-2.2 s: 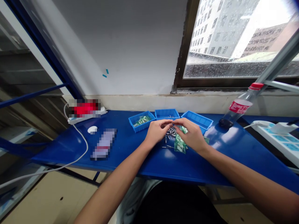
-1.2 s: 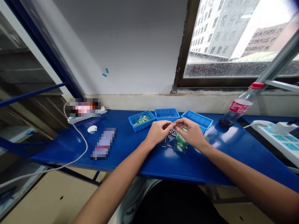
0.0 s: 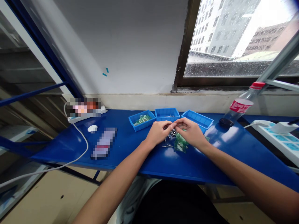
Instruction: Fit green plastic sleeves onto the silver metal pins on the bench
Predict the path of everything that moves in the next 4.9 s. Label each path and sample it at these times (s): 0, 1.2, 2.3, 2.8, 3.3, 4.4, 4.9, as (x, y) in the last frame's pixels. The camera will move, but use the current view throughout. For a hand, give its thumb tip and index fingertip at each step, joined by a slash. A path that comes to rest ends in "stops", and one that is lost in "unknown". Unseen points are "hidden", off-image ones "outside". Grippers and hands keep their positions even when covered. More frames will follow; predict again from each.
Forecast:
small green plastic bag: hidden hidden hidden hidden (179, 130) (175, 123) (177, 124)
silver metal pin: (174, 124) (174, 124) (174, 121) (189, 114) (182, 117) hidden hidden
left hand: (175, 125)/(176, 127) (173, 126)/(173, 122) (173, 125)/(173, 118) (184, 145)/(185, 137) (179, 132)/(181, 132) (173, 125)/(175, 118) (174, 127)/(176, 114)
right hand: (174, 127)/(174, 125) (174, 126)/(176, 124) (178, 123)/(177, 121) (190, 118)/(189, 115) (183, 120)/(182, 119) (179, 123)/(178, 119) (180, 121)/(181, 118)

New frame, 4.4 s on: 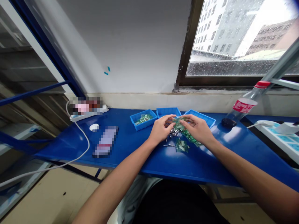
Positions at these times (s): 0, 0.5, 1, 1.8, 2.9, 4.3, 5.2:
small green plastic bag: (177, 122) (178, 123) (179, 122) (178, 122) (177, 123) (177, 121) (145, 116)
left hand: (175, 124)/(177, 117) (175, 127)/(178, 113) (178, 125)/(179, 122) (179, 127)/(180, 121) (175, 124)/(178, 119) (177, 124)/(175, 119) (139, 114)/(142, 113)
right hand: (180, 122)/(180, 119) (181, 121)/(182, 118) (186, 116)/(180, 120) (183, 119)/(179, 116) (181, 121)/(179, 121) (181, 122)/(183, 121) (178, 125)/(177, 124)

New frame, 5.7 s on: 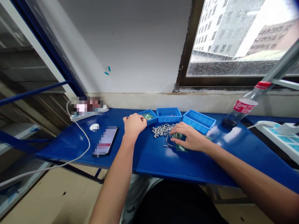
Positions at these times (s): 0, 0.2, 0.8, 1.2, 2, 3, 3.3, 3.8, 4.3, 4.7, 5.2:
silver metal pin: (168, 146) (168, 146) (167, 144) (168, 137) (176, 125) (176, 124) (176, 125) (178, 125) (175, 127) (175, 128) (176, 125)
left hand: (142, 120)/(144, 123) (141, 119)/(144, 121) (149, 121)/(148, 122) (140, 117)/(143, 114) (175, 125)/(177, 124) (177, 126)/(172, 123) (177, 126)/(173, 119) (178, 126)/(179, 123) (174, 130)/(176, 115) (174, 132)/(179, 118) (175, 126)/(176, 112)
right hand: (173, 140)/(170, 137) (172, 144)/(168, 138) (171, 144)/(168, 146) (173, 139)/(169, 137) (180, 128)/(177, 128) (178, 127)/(176, 122) (176, 130)/(174, 122) (179, 126)/(178, 125) (176, 128)/(176, 128) (177, 130)/(177, 131) (179, 126)/(179, 128)

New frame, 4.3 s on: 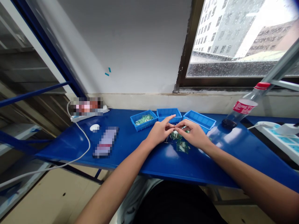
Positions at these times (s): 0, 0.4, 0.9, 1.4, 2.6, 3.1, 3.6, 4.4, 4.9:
small green plastic bag: hidden hidden hidden hidden hidden (176, 131) (176, 129) (178, 123) (177, 124)
silver metal pin: (175, 128) (175, 129) (176, 125) (177, 125) (179, 122) (189, 112) (175, 116) hidden hidden
left hand: (174, 130)/(176, 115) (174, 133)/(179, 119) (175, 127)/(175, 113) (177, 125)/(177, 125) (175, 134)/(176, 129) (173, 133)/(174, 129) (172, 128)/(175, 125) (176, 128)/(179, 122) (176, 127)/(177, 119)
right hand: (176, 129)/(176, 129) (177, 131)/(177, 132) (179, 127)/(179, 129) (176, 127)/(175, 129) (181, 122)/(179, 126) (187, 116)/(185, 120) (178, 116)/(178, 121) (181, 121)/(177, 117) (179, 125)/(178, 125)

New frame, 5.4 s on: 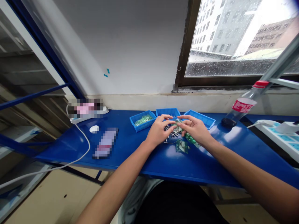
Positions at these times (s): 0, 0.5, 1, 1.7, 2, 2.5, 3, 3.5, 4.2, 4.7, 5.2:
small green plastic bag: (177, 123) (176, 124) (176, 122) (174, 122) (176, 122) (175, 120) (176, 122) (176, 122) (175, 122) (174, 120) (162, 115)
left hand: (176, 127)/(177, 124) (174, 125)/(175, 125) (174, 123)/(171, 121) (175, 126)/(173, 119) (175, 127)/(176, 124) (173, 125)/(172, 122) (172, 124)/(175, 122) (176, 128)/(178, 125) (174, 125)/(175, 120) (168, 123)/(173, 123) (160, 119)/(163, 115)
right hand: (178, 124)/(177, 119) (179, 122)/(177, 124) (179, 123)/(180, 123) (177, 125)/(178, 125) (178, 124)/(179, 124) (177, 124)/(180, 121) (179, 125)/(178, 124) (181, 123)/(179, 126) (177, 125)/(178, 120) (179, 125)/(178, 126) (177, 126)/(174, 126)

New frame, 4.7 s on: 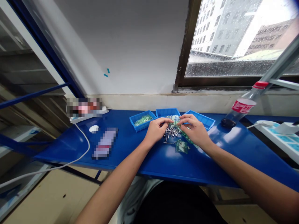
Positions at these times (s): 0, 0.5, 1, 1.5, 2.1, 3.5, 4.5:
small green plastic bag: (174, 120) (162, 115) hidden hidden hidden hidden hidden
silver metal pin: (168, 143) (168, 143) (168, 143) (166, 141) (167, 140) (171, 132) (176, 126)
left hand: (167, 123)/(173, 123) (160, 119)/(162, 115) (150, 118)/(152, 118) (171, 126)/(173, 128) (171, 127)/(172, 129) (171, 127)/(172, 129) (176, 129)/(179, 125)
right hand: (179, 125)/(178, 126) (177, 126)/(174, 126) (170, 144)/(165, 140) (172, 140)/(171, 140) (170, 140)/(169, 137) (173, 134)/(173, 137) (177, 129)/(175, 129)

